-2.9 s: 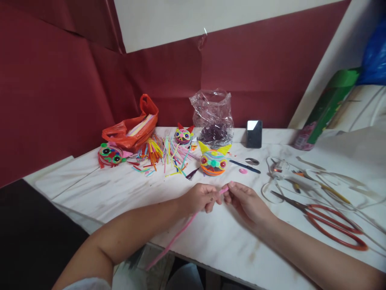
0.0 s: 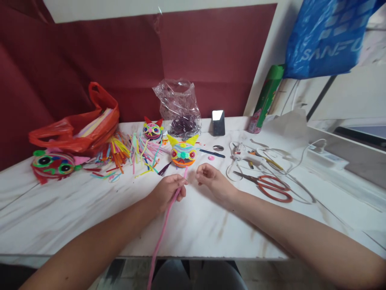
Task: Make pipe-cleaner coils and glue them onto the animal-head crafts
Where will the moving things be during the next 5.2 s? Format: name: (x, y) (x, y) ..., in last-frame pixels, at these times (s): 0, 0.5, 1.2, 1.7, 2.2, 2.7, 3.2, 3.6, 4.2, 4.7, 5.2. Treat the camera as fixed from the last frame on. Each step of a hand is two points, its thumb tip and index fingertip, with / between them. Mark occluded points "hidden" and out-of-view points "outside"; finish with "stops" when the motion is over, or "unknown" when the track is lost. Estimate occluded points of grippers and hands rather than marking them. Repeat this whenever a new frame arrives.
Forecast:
pink pipe cleaner: (168, 214) (170, 218) (168, 220) (167, 221) (162, 221) (162, 222) (161, 223) (161, 223) (161, 224) (164, 226) (167, 222)
left hand: (187, 181)/(187, 185) (195, 190)/(192, 195) (190, 186)/(187, 189) (193, 190)/(190, 193) (190, 184)/(188, 189) (194, 190)/(187, 194) (192, 189)/(188, 192) (193, 186)/(189, 192) (191, 185)/(188, 191) (194, 192)/(190, 197) (189, 186)/(187, 190)
right hand: (195, 173)/(200, 176) (192, 178)/(193, 179) (192, 181)/(193, 182) (190, 182)/(194, 189) (190, 181)/(190, 182) (192, 187)/(193, 193) (192, 187)/(192, 191) (190, 184)/(191, 187) (189, 183)/(190, 185) (195, 190)/(194, 196) (192, 183)/(191, 187)

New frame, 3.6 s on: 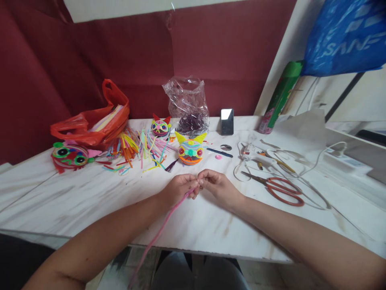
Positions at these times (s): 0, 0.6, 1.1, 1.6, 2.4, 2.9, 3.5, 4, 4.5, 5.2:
left hand: (200, 182)/(196, 188) (198, 182)/(195, 187) (200, 189)/(196, 193) (196, 182)/(194, 186) (195, 185)/(193, 188) (196, 192)/(194, 197) (198, 184)/(196, 187) (196, 186)/(194, 191) (198, 185)/(195, 188) (195, 183)/(195, 185)
right hand: (198, 180)/(199, 183) (197, 179)/(197, 181) (202, 187)/(201, 193) (199, 180)/(198, 183) (199, 182)/(199, 185) (203, 192)/(201, 195) (198, 178)/(200, 182) (200, 185)/(198, 189) (199, 181)/(199, 186) (198, 182)/(197, 184)

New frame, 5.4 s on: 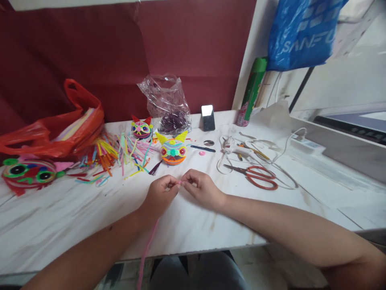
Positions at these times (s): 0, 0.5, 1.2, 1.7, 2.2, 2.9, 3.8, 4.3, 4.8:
pink pipe cleaner: (156, 225) (152, 226) (155, 224) (152, 228) (153, 226) (149, 232) (151, 232) (158, 227) (148, 226)

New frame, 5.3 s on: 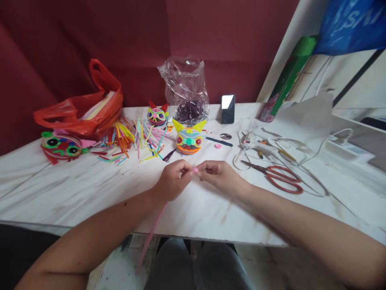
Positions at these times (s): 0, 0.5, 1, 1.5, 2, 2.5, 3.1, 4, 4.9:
pink pipe cleaner: (164, 207) (172, 208) (160, 211) (170, 208) (166, 208) (170, 205) (166, 206) (170, 206) (172, 206)

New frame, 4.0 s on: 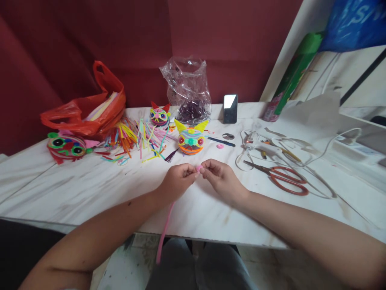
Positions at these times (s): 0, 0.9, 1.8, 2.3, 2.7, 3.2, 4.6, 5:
pink pipe cleaner: (172, 206) (174, 206) (165, 208) (175, 203) (168, 206) (175, 203) (175, 204) (199, 173)
left hand: (198, 174)/(197, 177) (197, 172)/(196, 175) (197, 181)/(197, 185) (197, 172)/(197, 175) (197, 176)/(195, 180) (196, 170)/(195, 174) (198, 173)/(196, 176) (197, 176)/(196, 181)
right hand: (200, 168)/(200, 174) (198, 171)/(199, 173) (203, 179)/(200, 184) (198, 169)/(198, 172) (201, 172)/(201, 177) (198, 171)/(197, 171) (199, 168)/(200, 173) (203, 174)/(202, 178)

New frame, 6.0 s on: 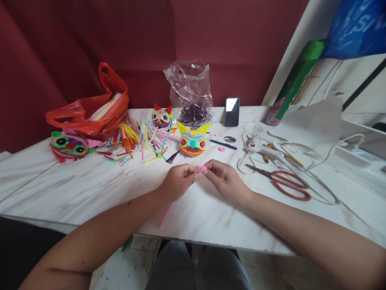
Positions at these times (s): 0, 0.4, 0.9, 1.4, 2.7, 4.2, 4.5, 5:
pink pipe cleaner: (202, 170) (202, 181) (202, 169) (201, 181) (198, 170) (201, 171) (202, 174) (199, 171)
left hand: (200, 174)/(198, 179) (199, 182)/(199, 185) (200, 176)/(199, 180) (198, 183)/(199, 186) (198, 173)/(197, 177) (200, 175)/(197, 181) (197, 176)/(197, 181) (198, 173)/(195, 178)
right hand: (202, 170)/(203, 175) (204, 180)/(203, 184) (202, 169)/(203, 175) (203, 180)/(202, 185) (200, 176)/(198, 176) (201, 171)/(202, 175) (202, 174)/(203, 180) (200, 175)/(199, 177)

